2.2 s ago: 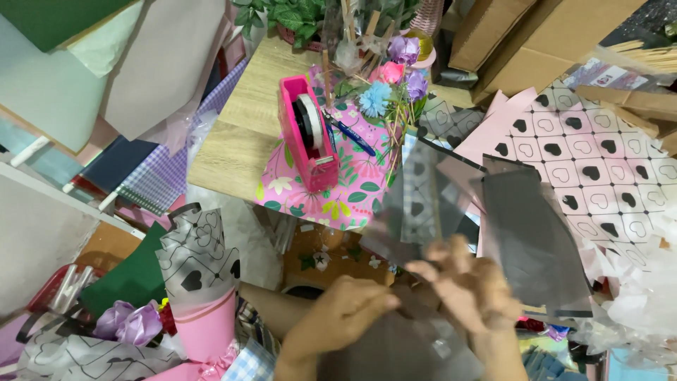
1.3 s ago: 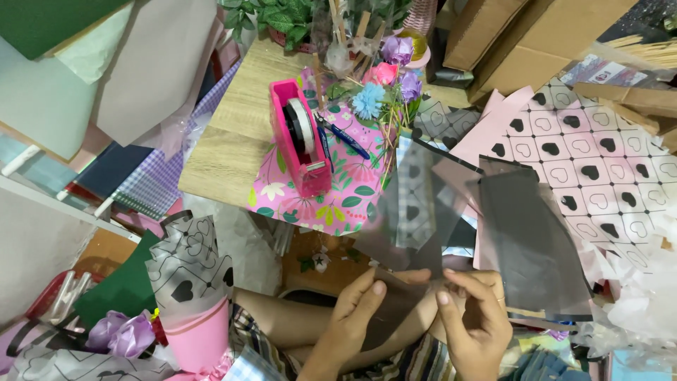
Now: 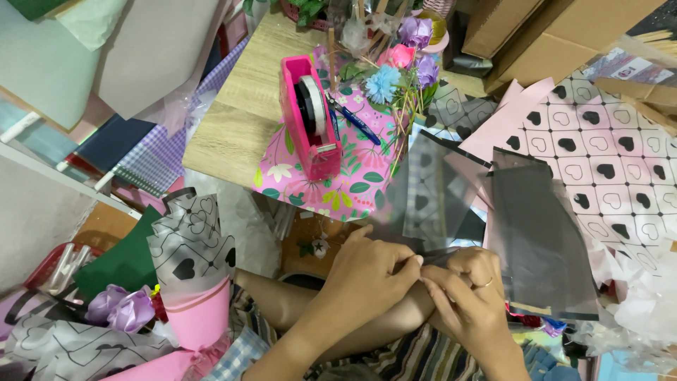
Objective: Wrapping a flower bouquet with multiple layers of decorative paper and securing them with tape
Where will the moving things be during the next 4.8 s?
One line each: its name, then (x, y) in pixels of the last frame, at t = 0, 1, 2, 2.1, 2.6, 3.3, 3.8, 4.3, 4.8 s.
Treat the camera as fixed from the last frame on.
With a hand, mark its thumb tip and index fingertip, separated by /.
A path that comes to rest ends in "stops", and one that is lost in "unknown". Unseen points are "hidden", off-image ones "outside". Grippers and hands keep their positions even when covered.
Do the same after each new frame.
translucent black-edged wrapping sheet: (432, 196) (433, 194) (436, 194) (437, 194) (438, 190) (437, 194) (440, 197) (432, 199) (424, 182)
translucent black-edged wrapping sheet: hidden hidden hidden hidden (426, 267) (428, 275) (409, 297) (403, 281) (398, 266)
left hand: (415, 259)/(393, 284) (422, 254)/(407, 276) (433, 258)/(414, 284) (437, 260)/(432, 291) (427, 242)/(410, 267) (430, 248)/(412, 270) (420, 240)/(408, 252) (436, 285)/(403, 292) (388, 236)/(371, 252)
right hand: (429, 277)/(426, 272) (434, 273)/(431, 264) (442, 275)/(448, 272) (440, 275)/(449, 271) (436, 270)/(446, 272) (453, 269)/(441, 264) (434, 279)/(429, 277) (413, 297)/(415, 292) (387, 337)/(379, 331)

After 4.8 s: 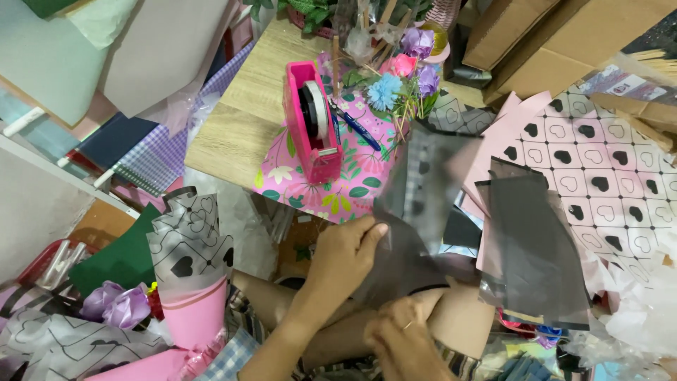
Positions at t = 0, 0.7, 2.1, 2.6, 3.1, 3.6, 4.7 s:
translucent black-edged wrapping sheet: (425, 185) (418, 195) (422, 192) (426, 214) (427, 215) (449, 199) (423, 186)
translucent black-edged wrapping sheet: (397, 267) (371, 288) (395, 275) (408, 287) (401, 277) (332, 251) (252, 303)
left hand: (388, 236)/(371, 252) (382, 272)/(351, 279) (415, 232)/(390, 252) (387, 205)/(367, 227) (386, 213)/(367, 235) (322, 210)/(319, 227) (235, 259)/(254, 260)
right hand: (384, 338)/(376, 332) (440, 285)/(444, 282) (435, 259)/(432, 263) (487, 273)/(481, 276) (467, 250)/(463, 253) (478, 235)/(476, 236) (421, 216)/(414, 198)

